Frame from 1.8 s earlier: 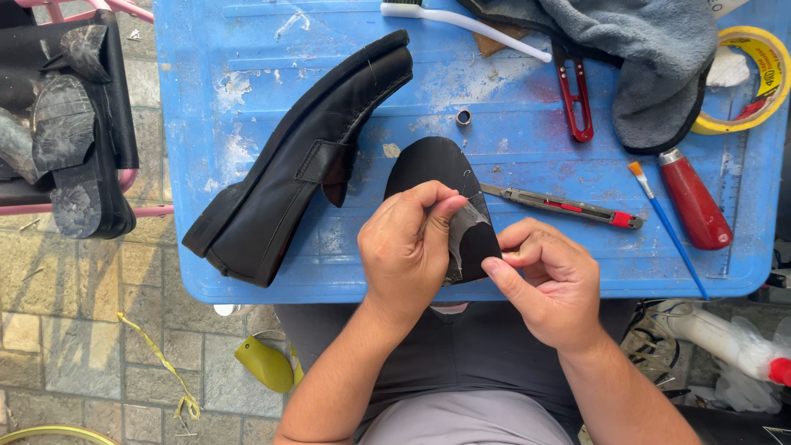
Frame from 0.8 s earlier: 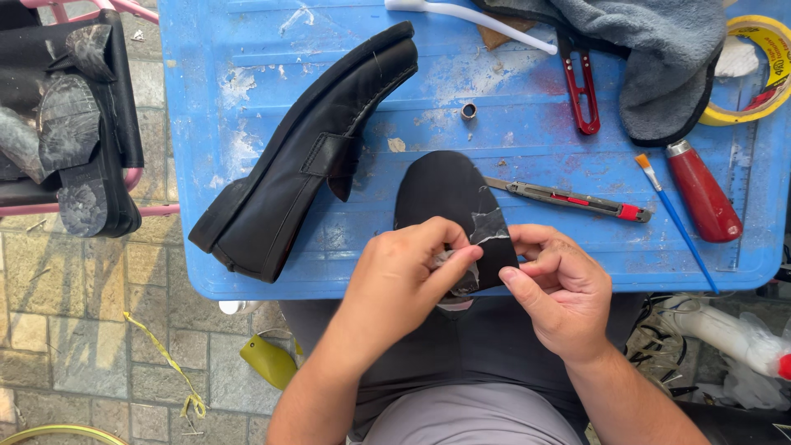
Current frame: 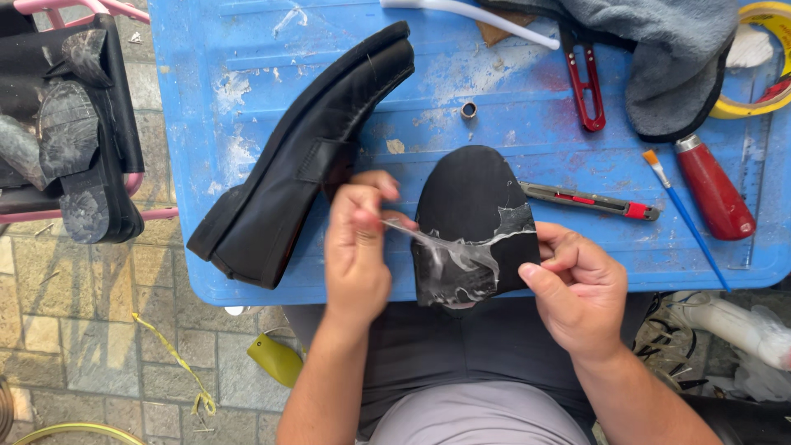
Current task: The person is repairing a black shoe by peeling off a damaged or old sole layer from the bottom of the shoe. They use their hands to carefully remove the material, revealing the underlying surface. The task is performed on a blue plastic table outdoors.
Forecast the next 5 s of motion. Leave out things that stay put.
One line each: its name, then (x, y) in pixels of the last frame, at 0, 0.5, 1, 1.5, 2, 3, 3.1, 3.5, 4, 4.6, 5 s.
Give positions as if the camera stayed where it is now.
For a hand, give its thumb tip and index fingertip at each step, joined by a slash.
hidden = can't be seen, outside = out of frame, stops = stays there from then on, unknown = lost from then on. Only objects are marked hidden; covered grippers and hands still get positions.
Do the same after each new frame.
black rubber half-sole piece: (473, 225) (464, 205) (471, 203) (463, 213) (462, 211) (472, 254) (471, 266) (467, 272) (470, 284) (476, 289) (468, 288)
left hand: (364, 204)/(387, 205) (493, 251)/(481, 225) (469, 249)/(463, 249) (455, 243)/(453, 246) (491, 259)/(473, 213) (459, 203)/(452, 208) (454, 190)/(448, 190) (429, 178)/(436, 178) (475, 253)/(437, 210) (458, 239)/(456, 233) (424, 229)/(428, 232)
right hand: (527, 269)/(540, 275) (518, 270)/(532, 273) (517, 269)/(534, 268) (512, 271)/(527, 273) (516, 268)/(532, 266) (495, 267)/(514, 257) (488, 270)/(516, 239) (468, 271)/(472, 234) (489, 243)/(476, 230) (473, 235)/(478, 225) (478, 235)/(472, 218)

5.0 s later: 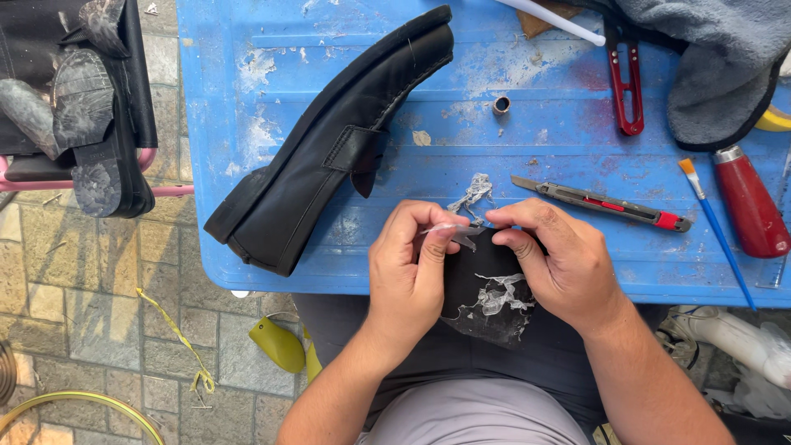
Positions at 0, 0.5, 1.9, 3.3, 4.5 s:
black rubber half-sole piece: (488, 284) (484, 257) (479, 201) (578, 149) (531, 181)
left hand: (447, 220)/(450, 224) (442, 241)/(441, 223) (527, 285)/(544, 235) (530, 244)/(536, 216) (492, 251)/(486, 242)
right hand: (500, 230)/(497, 213) (516, 215)/(518, 201) (531, 207)/(556, 183) (541, 262)/(555, 226) (541, 251)/(544, 230)

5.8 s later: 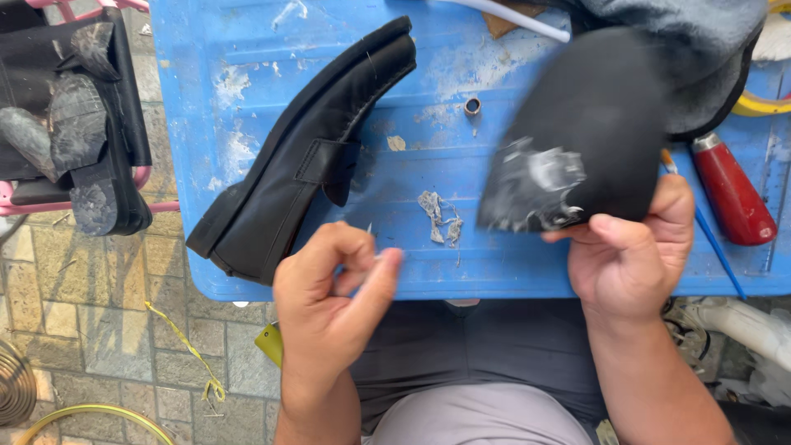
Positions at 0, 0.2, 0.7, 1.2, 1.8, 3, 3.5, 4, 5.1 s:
black rubber half-sole piece: (578, 136) (542, 149) (495, 179) (483, 220) (493, 215) (501, 197) (500, 198) (548, 175) (529, 183)
left hand: (396, 253)/(372, 264) (454, 245)/(451, 221) (521, 259)/(517, 242) (521, 284)/(502, 283) (511, 300)/(506, 299) (526, 295)/(540, 275) (540, 336)/(526, 328) (557, 268)/(564, 235) (538, 273)/(566, 246)
right hand: (604, 224)/(636, 211) (582, 235)/(606, 240) (550, 245)/(569, 244) (543, 265)/(562, 264) (545, 240)/(566, 252) (581, 231)/(578, 219) (577, 194)/(584, 192) (598, 227)/(614, 217) (607, 234)/(596, 214)

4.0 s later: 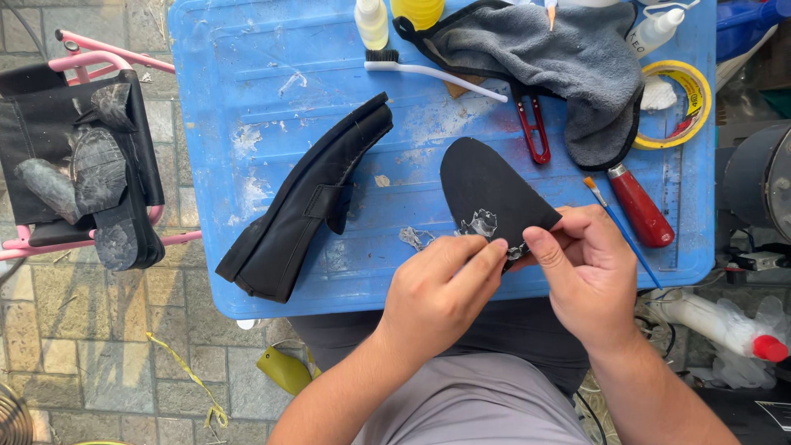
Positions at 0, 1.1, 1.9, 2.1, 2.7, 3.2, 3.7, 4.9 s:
black rubber half-sole piece: (492, 200) (478, 207) (476, 201) (499, 206) (471, 199) (480, 214) (476, 215) (483, 236)
left hand: (501, 266)/(502, 242) (487, 270)/(501, 249) (508, 278)/(504, 247) (498, 273)/(505, 253) (498, 277)/(488, 257) (474, 265)/(469, 255) (508, 270)/(504, 255) (446, 225)/(428, 234)
right hand: (532, 235)/(543, 228) (537, 240)/(530, 226) (518, 288)/(532, 246) (527, 280)/(546, 243) (514, 284)/(531, 246) (520, 292)/(534, 253) (526, 281)/(541, 244) (539, 259)/(547, 235)

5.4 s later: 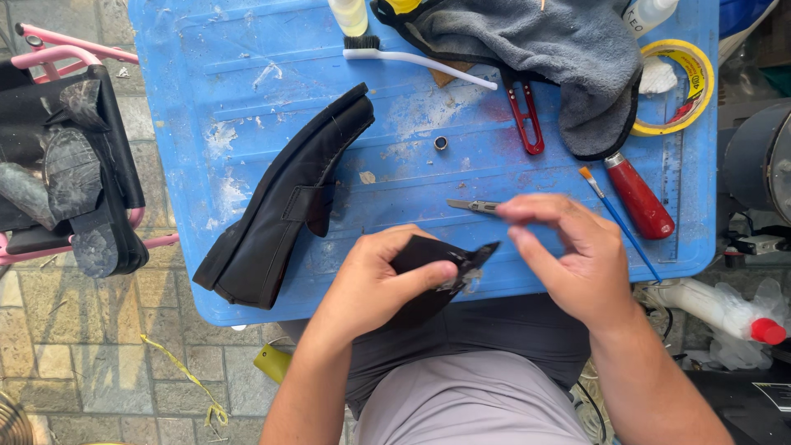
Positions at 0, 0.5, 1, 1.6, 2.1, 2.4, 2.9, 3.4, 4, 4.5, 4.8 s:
black rubber half-sole piece: (435, 274) (412, 277) (424, 287) (432, 291) (438, 295) (435, 291) (445, 290) (445, 283) (462, 250) (462, 216) (460, 218)
red and black utility knife: (488, 208) (511, 200) (516, 249) (514, 246) (518, 242) (494, 251) (520, 246) (515, 248) (522, 218) (501, 264) (495, 280)
left hand: (452, 271)/(450, 257) (410, 242)/(419, 242) (430, 245)/(445, 252) (438, 248)/(449, 258) (448, 261)/(454, 264) (443, 254)/(451, 256) (455, 264)/(459, 262) (454, 266)/(459, 258) (441, 255)/(444, 237) (442, 258)/(431, 244) (446, 265)/(445, 244)
right hand: (514, 235)/(512, 213) (498, 206)/(507, 183) (474, 260)/(472, 234) (497, 254)/(461, 237) (495, 229)/(488, 210) (480, 261)/(468, 231) (481, 249)/(463, 231) (472, 260)/(462, 236) (511, 209)/(500, 186) (460, 251)/(470, 222) (456, 250)/(459, 231)

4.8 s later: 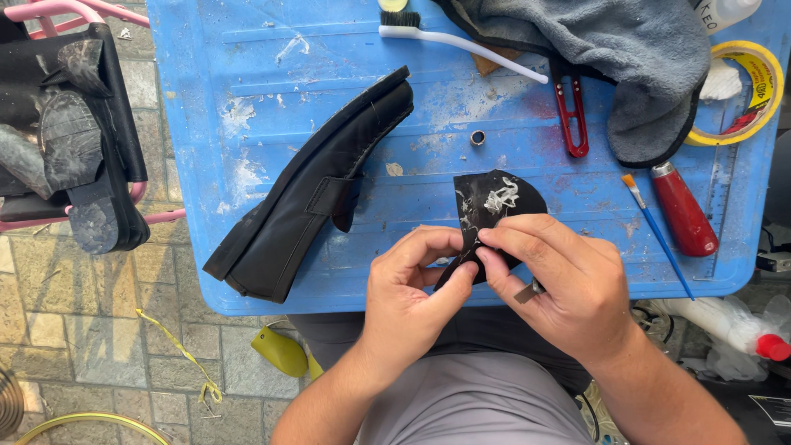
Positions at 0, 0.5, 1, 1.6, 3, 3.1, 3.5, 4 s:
black rubber half-sole piece: (492, 216) (473, 223) (469, 239) (479, 245) (480, 237) stops
red and black utility knife: (531, 290) (492, 258) (524, 230) (527, 235) (560, 262) (558, 263) stops
twisted strip of clear film: hidden hidden (462, 207) (463, 213) (447, 158) stops
left hand: (470, 267)/(471, 243) (466, 273)/(457, 257) (440, 266)/(436, 217) (446, 209)/(443, 209) (453, 261)/(449, 251) (454, 264)/(450, 254) (457, 265)/(454, 253) (456, 259)/(452, 243)
right hand: (485, 252)/(492, 233) (467, 254)/(489, 233) (502, 222)/(504, 207) (499, 238)/(500, 193) (504, 277)/(504, 256) (506, 278)/(499, 253) (508, 280)/(487, 257) (510, 276)/(495, 248)

